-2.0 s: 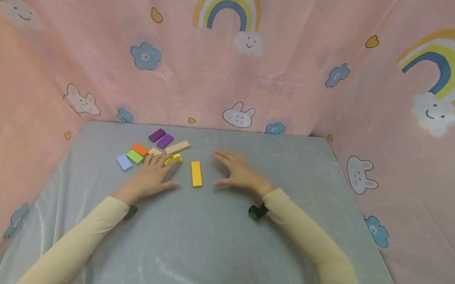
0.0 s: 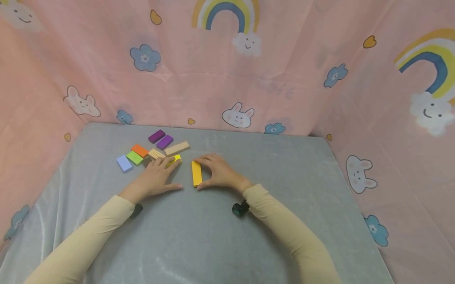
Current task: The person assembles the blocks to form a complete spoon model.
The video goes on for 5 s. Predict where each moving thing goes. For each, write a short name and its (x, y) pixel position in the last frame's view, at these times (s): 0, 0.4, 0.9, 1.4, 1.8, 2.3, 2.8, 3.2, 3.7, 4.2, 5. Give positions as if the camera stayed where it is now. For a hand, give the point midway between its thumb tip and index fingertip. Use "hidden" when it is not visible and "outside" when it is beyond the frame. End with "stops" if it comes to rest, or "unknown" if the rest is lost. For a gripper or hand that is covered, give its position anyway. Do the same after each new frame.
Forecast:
long orange-yellow block: (197, 174) (204, 175) (225, 176) (233, 185) (234, 189) (235, 191) stops
right hand: (202, 173) (210, 174) (232, 177) (239, 186) (240, 190) (241, 192) (241, 193) (241, 193) (243, 193) (243, 203) (242, 203)

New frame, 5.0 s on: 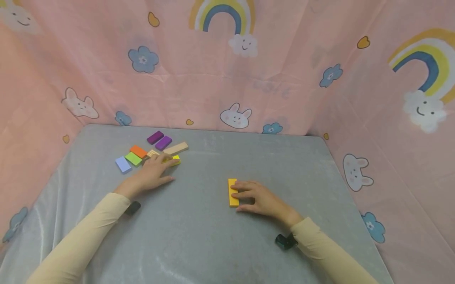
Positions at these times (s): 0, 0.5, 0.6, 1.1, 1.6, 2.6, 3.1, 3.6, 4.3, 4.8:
short bright yellow block: (173, 161) (173, 161) (171, 161) (171, 162) (171, 161) (187, 158) (205, 161) (223, 166) (232, 172) (231, 174)
left hand: (184, 169) (176, 162) (175, 162) (174, 165) (174, 164) (190, 159) (208, 162) (226, 167) (234, 173) (234, 176)

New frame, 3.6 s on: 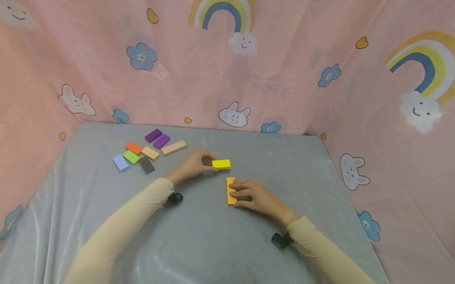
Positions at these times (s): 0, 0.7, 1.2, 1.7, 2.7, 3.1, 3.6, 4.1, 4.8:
short bright yellow block: (221, 164) (230, 171) stops
left hand: (224, 165) (233, 172) (232, 174) (232, 174) (233, 175) (233, 174) (229, 171) (204, 152) (177, 147)

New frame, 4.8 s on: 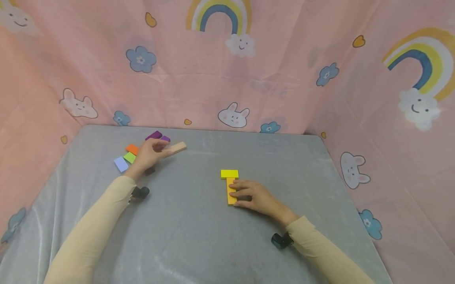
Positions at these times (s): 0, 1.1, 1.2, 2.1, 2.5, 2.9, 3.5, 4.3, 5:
long plain wooden block: (175, 148) (175, 148) (173, 149) (174, 148) (174, 148) (180, 147) (198, 150) (227, 161) (229, 164)
left hand: (177, 148) (172, 153) (172, 153) (173, 151) (173, 150) (179, 149) (198, 151) (225, 160) (227, 164)

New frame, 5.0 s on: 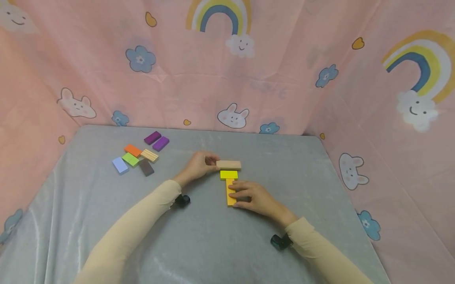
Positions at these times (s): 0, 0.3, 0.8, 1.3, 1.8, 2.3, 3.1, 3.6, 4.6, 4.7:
left hand: (226, 164) (226, 165) (226, 166) (226, 166) (226, 167) (225, 168) (198, 158) (170, 151) (157, 155) (157, 155)

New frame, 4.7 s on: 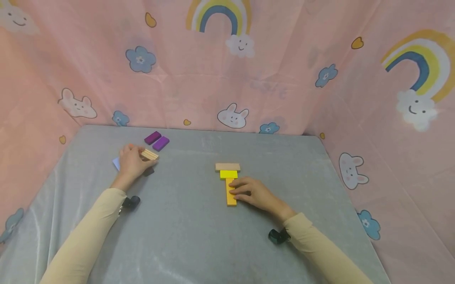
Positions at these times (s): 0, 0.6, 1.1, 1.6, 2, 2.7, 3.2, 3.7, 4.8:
short striped wooden block: (150, 155) (150, 155) (170, 158) (195, 171) (205, 181) (223, 205) (230, 214) stops
left hand: (157, 155) (158, 156) (177, 158) (203, 172) (213, 182) (230, 205) (238, 214) stops

